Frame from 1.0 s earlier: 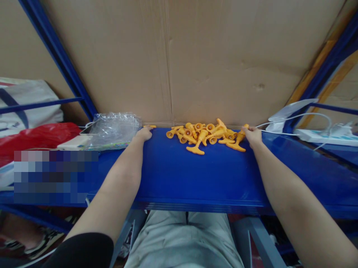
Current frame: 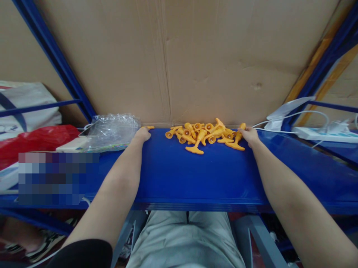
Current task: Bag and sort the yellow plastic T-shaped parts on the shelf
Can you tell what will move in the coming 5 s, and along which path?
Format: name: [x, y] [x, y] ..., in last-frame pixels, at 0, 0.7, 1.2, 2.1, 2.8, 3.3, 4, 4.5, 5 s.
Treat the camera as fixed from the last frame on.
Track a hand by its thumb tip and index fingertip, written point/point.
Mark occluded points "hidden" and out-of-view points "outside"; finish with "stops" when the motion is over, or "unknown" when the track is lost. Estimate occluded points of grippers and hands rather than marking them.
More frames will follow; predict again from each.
yellow plastic cap: [243, 127] [242, 126] [235, 128] [232, 125] stops
yellow T-handle corkscrew: [235, 145] [235, 145] [235, 145] [235, 145] [235, 145] [235, 145] [243, 140] [206, 154] [190, 127]
yellow plastic cap: [238, 136] [238, 136] [238, 136] [238, 136] [238, 136] [238, 136] [245, 127] [206, 136] [198, 126]
right hand: [236, 128]/[239, 130] [236, 129]/[239, 131] [231, 130]/[232, 131] [231, 129]/[232, 129] [236, 128]/[236, 128] [231, 131]/[234, 133] [244, 115]/[247, 116] [202, 105]/[212, 119] [198, 112]/[205, 120]

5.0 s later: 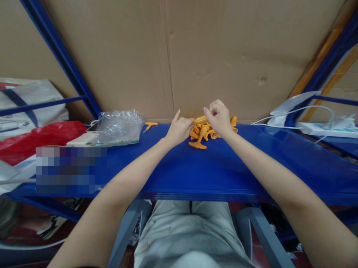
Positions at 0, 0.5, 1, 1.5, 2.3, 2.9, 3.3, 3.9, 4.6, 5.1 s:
yellow T-handle corkscrew: [195, 121] [191, 126] [191, 127] [190, 128] [185, 132] [192, 131] [191, 128] [186, 132] [192, 129] [192, 128]
yellow plastic cap: [202, 120] [198, 126] [197, 126] [196, 125] hidden hidden hidden hidden hidden hidden
left hand: [191, 126]/[195, 125] [188, 128]/[189, 130] [192, 128]/[190, 132] [195, 128]/[193, 132] [195, 126]/[192, 130] [193, 134]/[192, 135] [194, 129]/[191, 131] [197, 128]/[192, 132] [193, 132]/[192, 132] [192, 131]/[190, 131]
right hand: [201, 107]/[208, 115] [195, 129]/[191, 125] [196, 128]/[193, 125] [199, 124]/[195, 126] [198, 121]/[193, 124] [198, 134]/[197, 133] [199, 126]/[196, 127] [197, 124]/[193, 125] [199, 129]/[195, 125] [200, 126]/[196, 126]

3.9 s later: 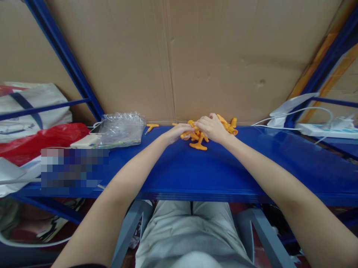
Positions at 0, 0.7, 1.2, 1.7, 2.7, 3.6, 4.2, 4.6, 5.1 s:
yellow T-handle corkscrew: [187, 133] [193, 130] [193, 130] [185, 131] [166, 129] [167, 124] [166, 122] [168, 129] [161, 120]
yellow plastic cap: hidden hidden hidden [196, 126] [243, 126] [241, 123] stops
left hand: [198, 129]/[193, 133] [194, 134]/[193, 133] [192, 132]/[191, 133] [196, 126]/[192, 131] [171, 124]/[172, 122] [169, 126]/[174, 124] [165, 131]/[171, 129] [169, 133]/[174, 133] [161, 130]/[167, 124]
right hand: [198, 126]/[194, 126] [200, 130]/[196, 127] [200, 128]/[196, 128] [202, 123]/[194, 122] [241, 130]/[242, 130] [237, 128]/[236, 126] stops

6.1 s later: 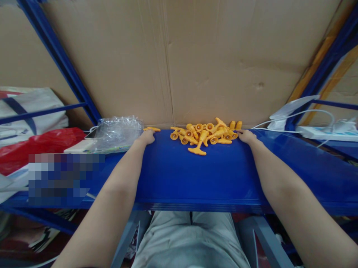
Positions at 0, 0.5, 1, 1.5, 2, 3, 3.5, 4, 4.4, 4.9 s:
yellow T-handle corkscrew: [220, 123] [220, 123] [220, 123] [220, 123] [220, 123] [220, 123] [220, 120] [197, 121] [196, 123] [199, 125]
yellow plastic cap: hidden hidden hidden hidden hidden hidden [214, 128] [202, 121] [202, 122] [207, 123]
left hand: [151, 137]/[156, 133] [158, 136]/[161, 133] [159, 135]/[161, 132] [155, 137]/[159, 132] [153, 135]/[153, 135] [162, 127]/[163, 125] [187, 124]/[194, 119] [190, 124]/[196, 113] [191, 125]/[195, 122] [191, 127]/[197, 124]
right hand: [237, 133]/[235, 131] [237, 132]/[235, 131] [237, 133]/[235, 131] [237, 133]/[235, 131] [237, 133]/[235, 131] [236, 127]/[234, 129] [225, 128]/[226, 128] [198, 122]/[200, 120] [199, 124]/[197, 123] [204, 130]/[205, 128]

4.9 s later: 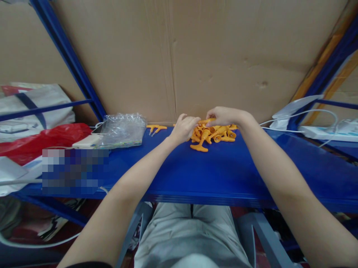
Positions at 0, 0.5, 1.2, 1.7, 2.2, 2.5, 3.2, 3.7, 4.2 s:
yellow T-handle corkscrew: [201, 122] [198, 123] [196, 121] [195, 118] [195, 120] [194, 120] [197, 121] [189, 119] [168, 119]
yellow plastic cap: [210, 121] [208, 120] [201, 120] [199, 117] [200, 119] [199, 120] [202, 121] [212, 114] [243, 123]
left hand: [194, 124]/[200, 121] [196, 122]/[200, 123] [191, 124]/[195, 125] [189, 121]/[193, 120] [189, 121]/[193, 121] [188, 121]/[192, 122] [189, 124]/[194, 123] [182, 122]/[187, 121] [164, 124]/[168, 119]
right hand: [206, 127]/[208, 125] [206, 125]/[205, 122] [203, 121]/[198, 117] [202, 117]/[196, 114] [200, 120]/[197, 116] [201, 120]/[197, 118] [201, 123]/[199, 118] [212, 116]/[209, 113] [239, 124]/[240, 123]

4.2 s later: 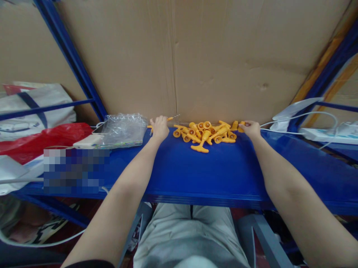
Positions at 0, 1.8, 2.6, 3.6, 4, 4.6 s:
yellow T-handle corkscrew: [169, 119] [166, 121] [163, 127] [163, 126] [166, 127] [167, 128]
left hand: [164, 124]/[169, 119] [161, 126]/[165, 121] [158, 129]/[163, 127] [159, 132]/[165, 128] [164, 130]/[169, 130] [164, 131]/[170, 130]
right hand: [239, 125]/[240, 124] [229, 129]/[229, 127] [233, 130]/[228, 129] [233, 129]/[229, 128] [228, 126]/[226, 131] [219, 125]/[221, 126]

